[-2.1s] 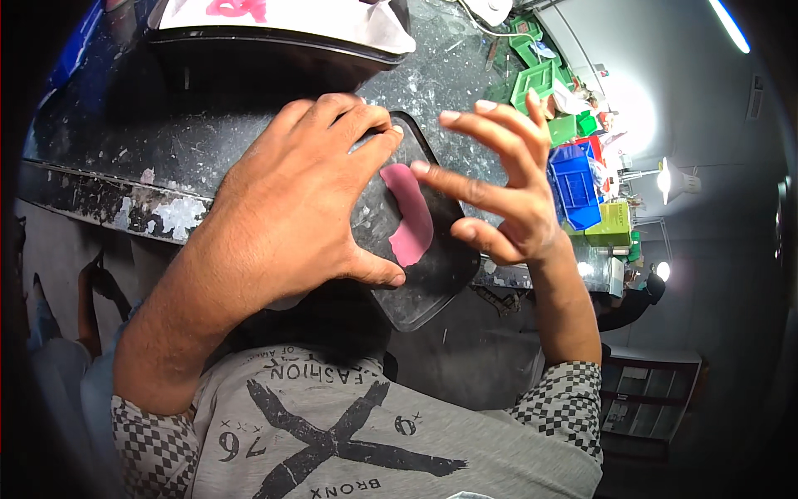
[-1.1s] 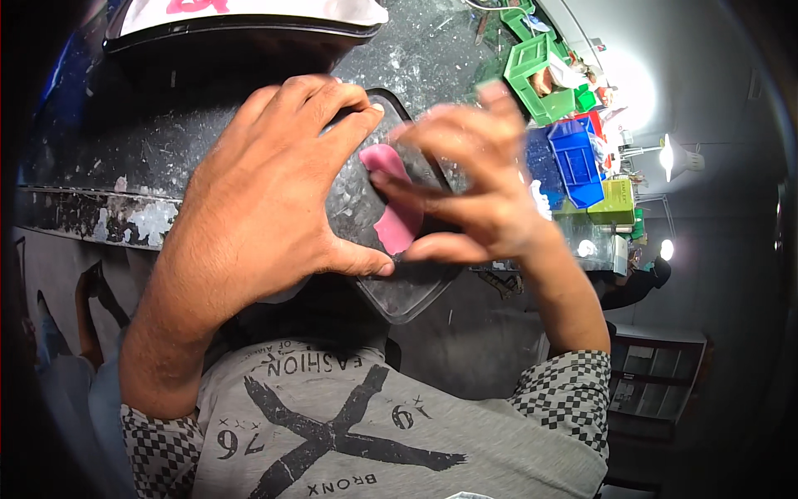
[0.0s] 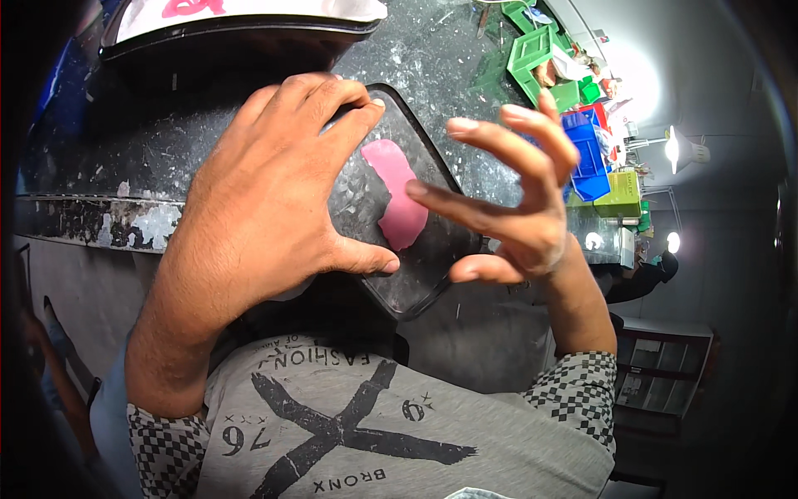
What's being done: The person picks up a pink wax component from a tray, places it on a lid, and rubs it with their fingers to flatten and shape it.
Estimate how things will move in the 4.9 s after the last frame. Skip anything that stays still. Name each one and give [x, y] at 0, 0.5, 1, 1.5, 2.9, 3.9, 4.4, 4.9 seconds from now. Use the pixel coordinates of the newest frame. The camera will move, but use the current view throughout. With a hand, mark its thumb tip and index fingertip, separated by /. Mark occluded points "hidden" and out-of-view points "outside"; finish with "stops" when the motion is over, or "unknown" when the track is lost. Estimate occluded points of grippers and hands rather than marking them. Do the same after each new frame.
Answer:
black plastic lid: [382, 200] [385, 198] [381, 199] [384, 181] [384, 175] [379, 175] [390, 175] [387, 181]
curved pink wax piece: [403, 192] [407, 191] [405, 190] [410, 173] stops
left hand: [368, 252]/[379, 104] [369, 246]/[380, 101] [375, 251]/[375, 105] [376, 237]/[367, 108] [379, 213]/[373, 97] [378, 216]/[373, 98] [380, 213]/[374, 97] [373, 218]/[371, 100]
right hand: [423, 282]/[414, 211] [437, 285]/[425, 202] [434, 238]/[429, 165] [445, 200]/[428, 136] [456, 148]/[420, 124] [436, 157]/[416, 116] [436, 193]/[423, 143] [452, 233]/[438, 163]

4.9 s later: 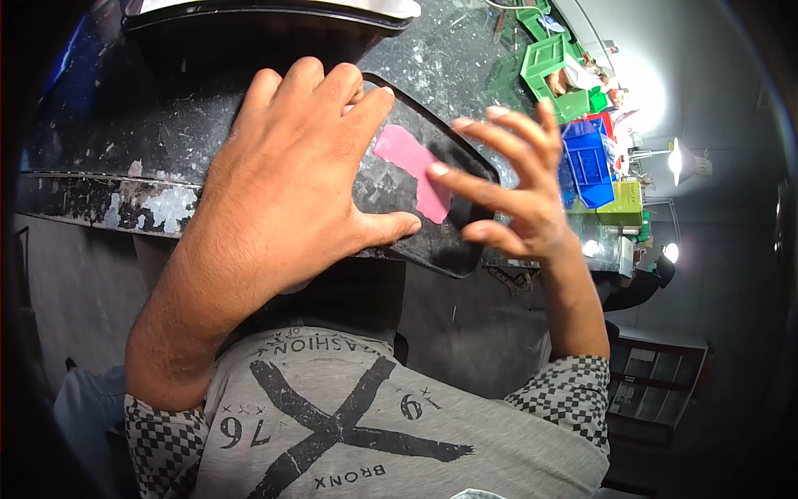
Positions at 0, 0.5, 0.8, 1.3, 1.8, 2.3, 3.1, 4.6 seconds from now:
right hand: [459, 230]/[448, 161] [445, 264]/[433, 192] [445, 274]/[435, 199] [442, 278]/[433, 212] [453, 276]/[444, 221] [438, 242]/[425, 174] [453, 238]/[437, 179] [434, 183]/[413, 144]

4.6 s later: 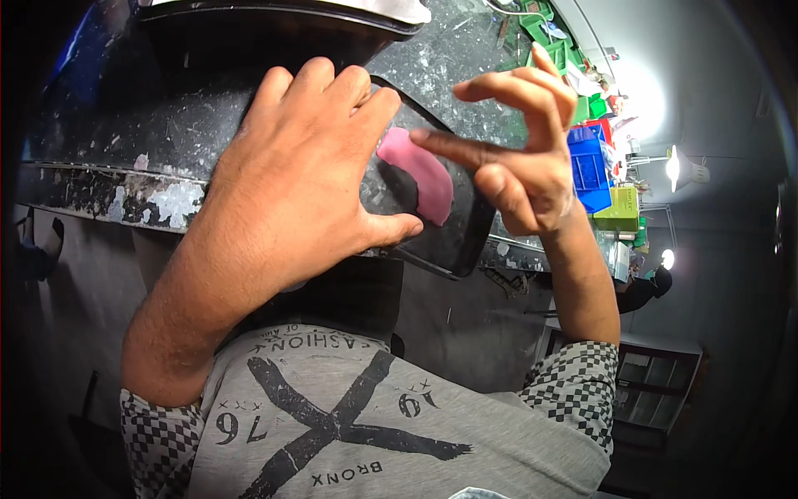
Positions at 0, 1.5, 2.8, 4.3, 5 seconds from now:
right hand: [447, 184]/[425, 146] [469, 141]/[430, 113] [461, 222]/[445, 175] [423, 222]/[413, 166] [437, 172]/[419, 130]

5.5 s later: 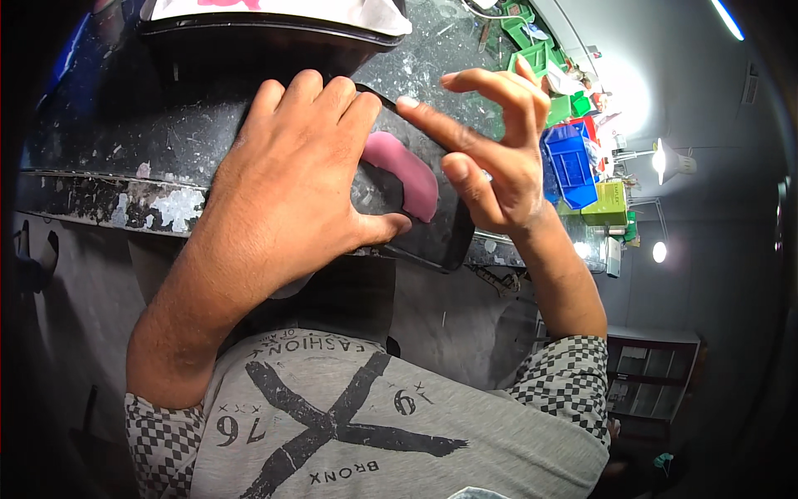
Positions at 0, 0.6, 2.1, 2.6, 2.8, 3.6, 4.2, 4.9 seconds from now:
black plastic lid: [388, 180] [385, 179] [390, 172] [393, 172] [393, 172] [368, 170] [368, 170] [390, 175]
curved pink wax piece: [410, 171] [412, 168] [414, 163] [412, 163] [410, 164] [377, 151] [377, 151] [406, 172]
left hand: [371, 215]/[375, 108] [380, 215]/[376, 105] [383, 208]/[378, 99] [383, 210]/[371, 96] [382, 214]/[372, 100] [274, 355]/[272, 323] [327, 332]/[316, 318] [331, 181]/[301, 124]
right hand: [419, 173]/[402, 133] [426, 161]/[400, 135] [419, 190]/[423, 131] [447, 192]/[442, 140] [453, 207]/[444, 155] [325, 352]/[307, 311] [422, 241]/[415, 205] [397, 160]/[395, 139]

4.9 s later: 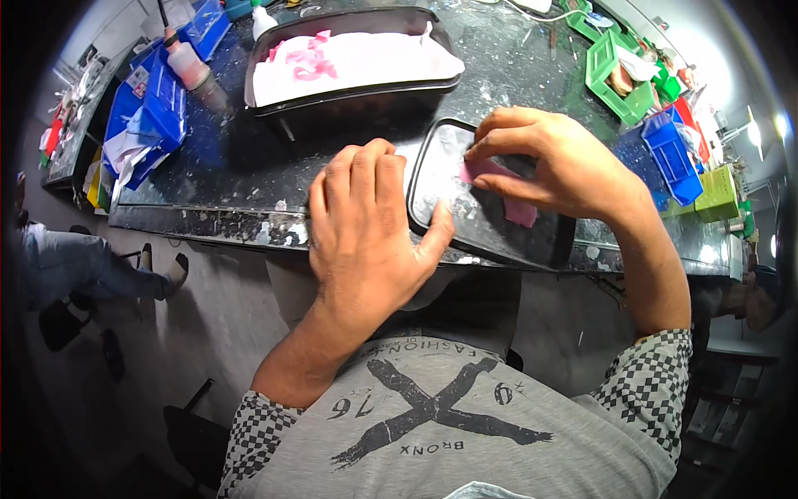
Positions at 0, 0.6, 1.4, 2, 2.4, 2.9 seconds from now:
black plastic lid: [491, 193] [483, 206] stops
curved pink wax piece: [503, 188] [497, 194] stops
left hand: [434, 204]/[400, 162] [406, 186]/[398, 158] [396, 187]/[398, 160] stops
right hand: [485, 180]/[483, 162] [487, 176]/[473, 153] [487, 182]/[480, 156] [474, 185]/[476, 161] [475, 177]/[478, 160] [485, 173]/[483, 145]

